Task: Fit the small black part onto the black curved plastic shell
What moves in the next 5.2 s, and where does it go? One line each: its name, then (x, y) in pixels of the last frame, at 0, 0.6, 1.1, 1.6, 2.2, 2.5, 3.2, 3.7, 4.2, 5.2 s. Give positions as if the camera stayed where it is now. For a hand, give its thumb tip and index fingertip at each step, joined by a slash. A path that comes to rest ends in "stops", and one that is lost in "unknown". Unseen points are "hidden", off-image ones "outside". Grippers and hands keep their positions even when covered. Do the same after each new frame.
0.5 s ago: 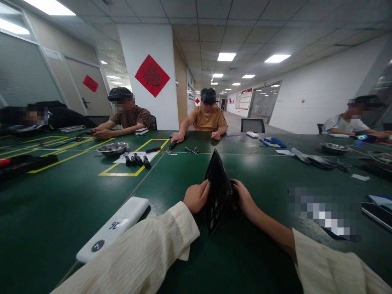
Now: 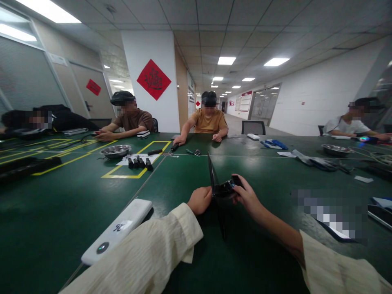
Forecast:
black curved plastic shell: (216, 194) (207, 195) (205, 204) (202, 201) (238, 177) (266, 172) (290, 176) (277, 173) stops
small black mounting part: (227, 188) (215, 186) (207, 182) (207, 182) (239, 166) (268, 164) (293, 166) (293, 162) (265, 168) (192, 185)
left hand: (216, 190)/(214, 200) (168, 170)/(167, 169) (172, 174)/(170, 174) (168, 173)/(169, 173) (168, 175)/(171, 176) (168, 175)/(171, 176) (170, 176)/(173, 177) (175, 174)/(178, 177) (177, 174)/(180, 177) (168, 170)/(173, 173)
right hand: (233, 185)/(233, 176) (222, 179)/(221, 170) (200, 185)/(207, 170) (174, 228)/(178, 200) (222, 183)/(220, 178) (254, 177)/(249, 173) (273, 167)/(270, 165) (288, 161)/(307, 156) unknown

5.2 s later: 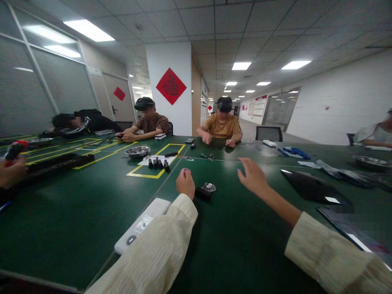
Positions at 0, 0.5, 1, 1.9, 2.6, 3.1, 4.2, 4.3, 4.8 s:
black curved plastic shell: (314, 188) (313, 185) (313, 184) (247, 229) stops
small black mounting part: (205, 191) (205, 191) (205, 191) (205, 191) (205, 191) (205, 191) (200, 193) (207, 186) (251, 196)
left hand: (187, 172)/(191, 176) (203, 179)/(205, 185) (204, 180)/(206, 186) (203, 179)/(206, 185) (204, 179)/(206, 185) (202, 178)/(204, 183) (185, 176)/(188, 177) (186, 176)/(189, 178) (208, 178)/(210, 184)

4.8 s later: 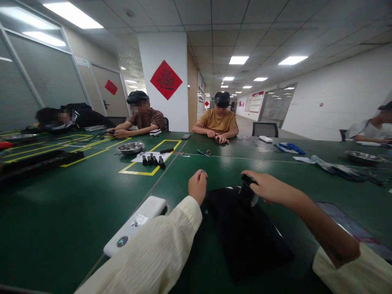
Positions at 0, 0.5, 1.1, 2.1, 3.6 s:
black curved plastic shell: (244, 229) (244, 229) (244, 229) hidden (244, 190)
small black mounting part: (248, 192) (256, 199) (243, 195) hidden hidden
left hand: (204, 175)/(206, 180) (206, 177)/(208, 183) (210, 177)/(211, 183) (217, 199)/(199, 200) (225, 182)/(226, 194)
right hand: (252, 187)/(242, 176) (258, 196)/(251, 190) (244, 194)/(241, 186) unknown

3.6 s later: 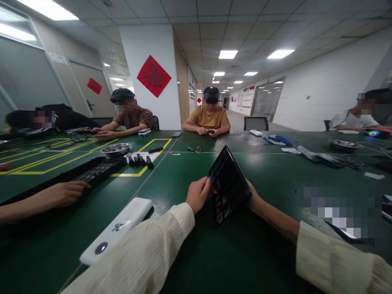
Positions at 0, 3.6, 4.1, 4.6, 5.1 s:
black curved plastic shell: (228, 185) (222, 192) (212, 192) stops
left hand: (210, 178)/(212, 190) (211, 187)/(208, 191) (208, 185)/(206, 198) stops

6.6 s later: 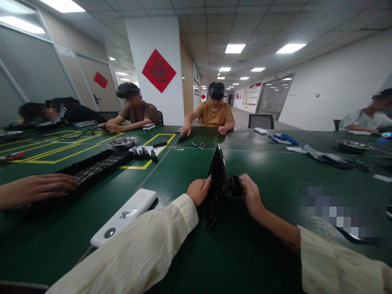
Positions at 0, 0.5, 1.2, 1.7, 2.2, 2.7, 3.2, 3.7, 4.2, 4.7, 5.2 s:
small black mounting part: (234, 186) (233, 186) (234, 186) (236, 187) (236, 186) (231, 185) (228, 185) stops

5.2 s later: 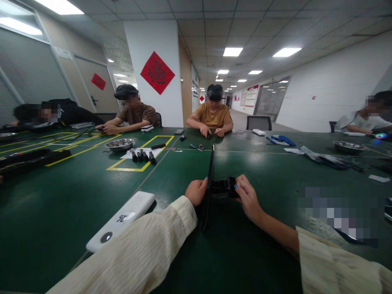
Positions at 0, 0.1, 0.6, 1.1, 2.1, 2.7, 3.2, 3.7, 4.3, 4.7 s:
black curved plastic shell: (208, 189) (208, 189) (212, 188) (215, 189) (217, 188) (217, 188) (221, 187) (217, 187) stops
small black mounting part: (225, 187) (225, 187) (229, 191) (232, 189) (234, 191) (234, 190) (238, 192) (235, 190) stops
left hand: (208, 180)/(206, 194) (208, 180)/(206, 194) (208, 181)/(208, 194) (210, 179)/(206, 197) (198, 181)/(199, 176) (204, 190)/(204, 189) (207, 181)/(205, 185) (211, 180)/(208, 183) (212, 181)/(209, 185) (213, 181)/(207, 187)
right hand: (236, 186)/(239, 194) (236, 187)/(239, 193) (232, 183)/(231, 178) (233, 181)/(230, 179) (233, 184)/(231, 180) (233, 184)/(231, 179) (234, 183)/(232, 180) stops

